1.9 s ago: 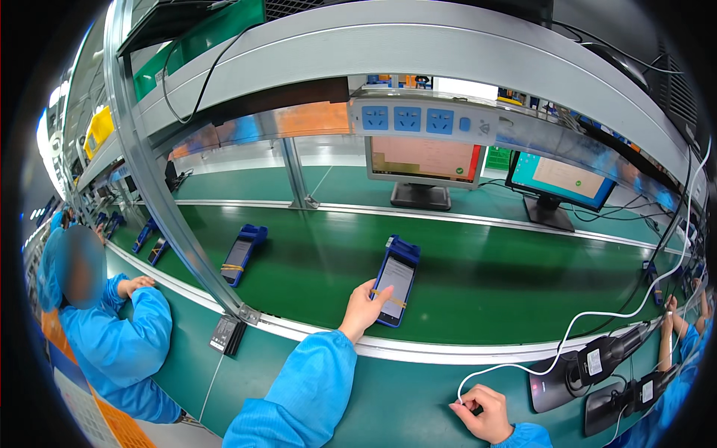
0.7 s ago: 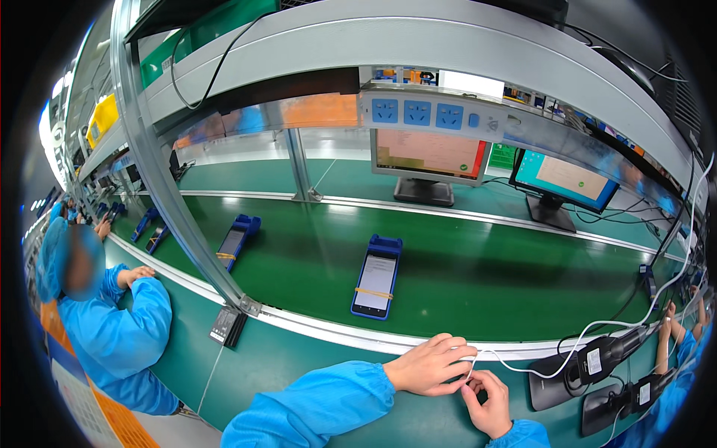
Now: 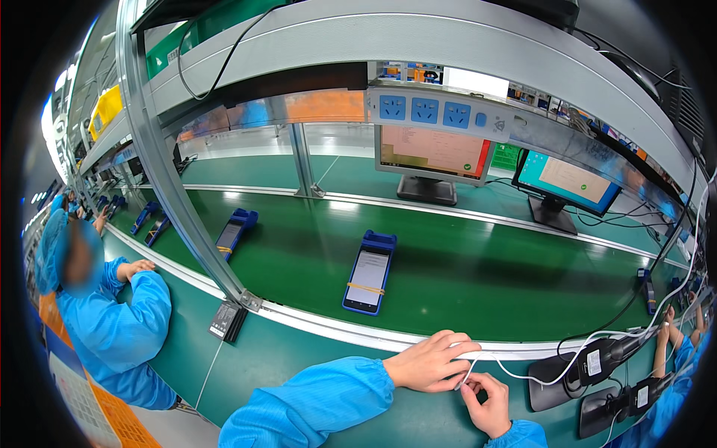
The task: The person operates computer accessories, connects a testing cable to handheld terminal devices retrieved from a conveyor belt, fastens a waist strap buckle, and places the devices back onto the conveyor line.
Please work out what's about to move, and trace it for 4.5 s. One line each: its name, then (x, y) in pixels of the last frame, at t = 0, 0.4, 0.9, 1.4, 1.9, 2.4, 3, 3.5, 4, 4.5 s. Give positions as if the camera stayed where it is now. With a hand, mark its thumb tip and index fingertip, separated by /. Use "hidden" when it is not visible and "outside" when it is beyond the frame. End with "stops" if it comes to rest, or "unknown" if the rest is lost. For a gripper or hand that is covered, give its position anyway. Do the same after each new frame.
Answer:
white cable: (622, 333) (623, 305) (631, 317) (656, 302) stops
left hand: (460, 376)/(462, 368) (458, 371)/(459, 363) (457, 364)/(461, 358) (463, 353)/(470, 341) (473, 395)/(493, 376) (469, 414)/(486, 402) (460, 354)/(480, 321) (464, 353)/(481, 327) (466, 353)/(486, 331) (471, 358)/(488, 345)
right hand: (462, 388)/(464, 378) (462, 388)/(464, 371) (461, 386)/(467, 366) (470, 378)/(486, 356) (481, 385)/(515, 310) (496, 416)/(498, 348) (518, 353)/(517, 294) (502, 358)/(506, 298) (489, 356)/(493, 300) (487, 365)/(493, 304)

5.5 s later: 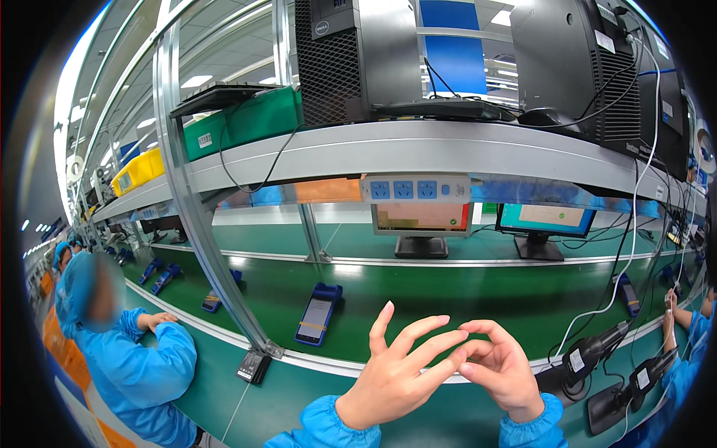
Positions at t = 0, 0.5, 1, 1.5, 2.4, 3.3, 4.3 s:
left hand: (441, 365)/(456, 360) (446, 366)/(460, 355) (450, 365)/(463, 351) (452, 373)/(462, 357) (472, 418)/(461, 416) outside/(447, 430) outside/(440, 439)
right hand: (460, 368)/(459, 328) (459, 366)/(459, 328) (460, 365)/(464, 325) (467, 369)/(468, 330) (484, 410)/(464, 360) (436, 445)/(418, 413) outside/(412, 424)

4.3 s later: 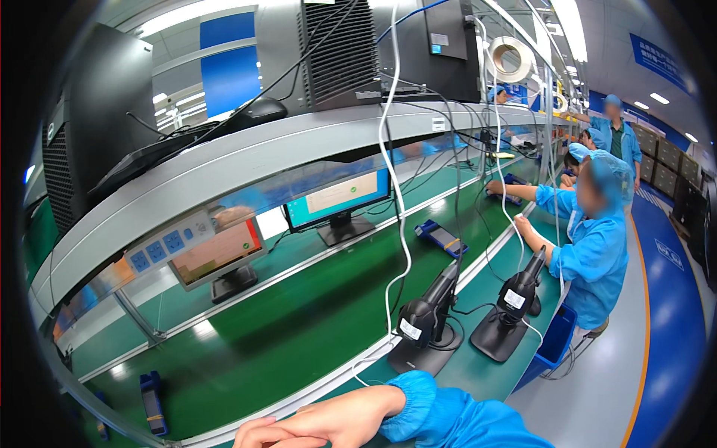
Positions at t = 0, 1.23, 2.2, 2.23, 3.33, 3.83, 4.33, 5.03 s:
left hand: outside outside outside outside (273, 405)/(259, 391) (276, 410)/(270, 395) (269, 406)/(261, 395) (267, 406)/(262, 398)
right hand: outside outside outside outside (279, 403)/(254, 358) (280, 406)/(253, 361) (273, 402)/(257, 358) (272, 405)/(257, 361)

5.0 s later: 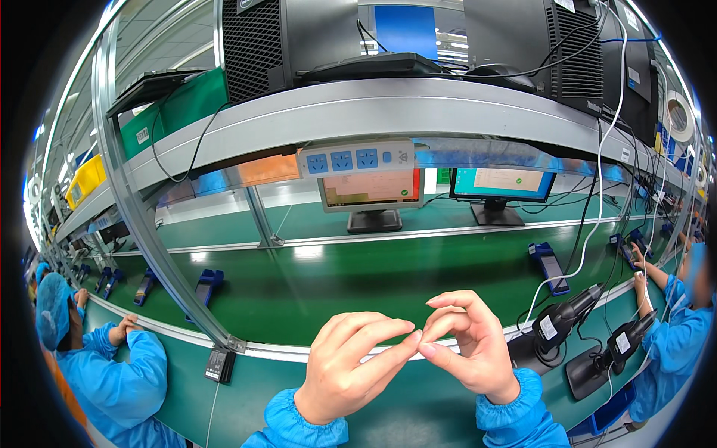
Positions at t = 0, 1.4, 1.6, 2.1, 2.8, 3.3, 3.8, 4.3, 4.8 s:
blue handheld terminal: (549, 269) (549, 269) (549, 269) (549, 269) (549, 269) (539, 266) (511, 286) (425, 362) (412, 366)
white cable: (584, 256) (584, 256) (584, 256) (566, 259) (568, 247) (578, 244) (555, 234) (574, 259) (564, 265)
left hand: (405, 348)/(417, 338) (401, 350)/(407, 340) (400, 353)/(400, 335) (418, 349)/(418, 329) (500, 301)/(500, 294) (528, 288)/(512, 288) (471, 295)/(466, 289) (410, 387)/(412, 374) (413, 402)/(416, 387)
right hand: (419, 348)/(427, 301) (415, 348)/(415, 309) (409, 342)/(411, 316) (474, 369)/(473, 359) (425, 389)/(430, 381) (433, 406)/(437, 399) (438, 396)/(440, 389) (440, 365)/(446, 361) (422, 388)/(424, 383)

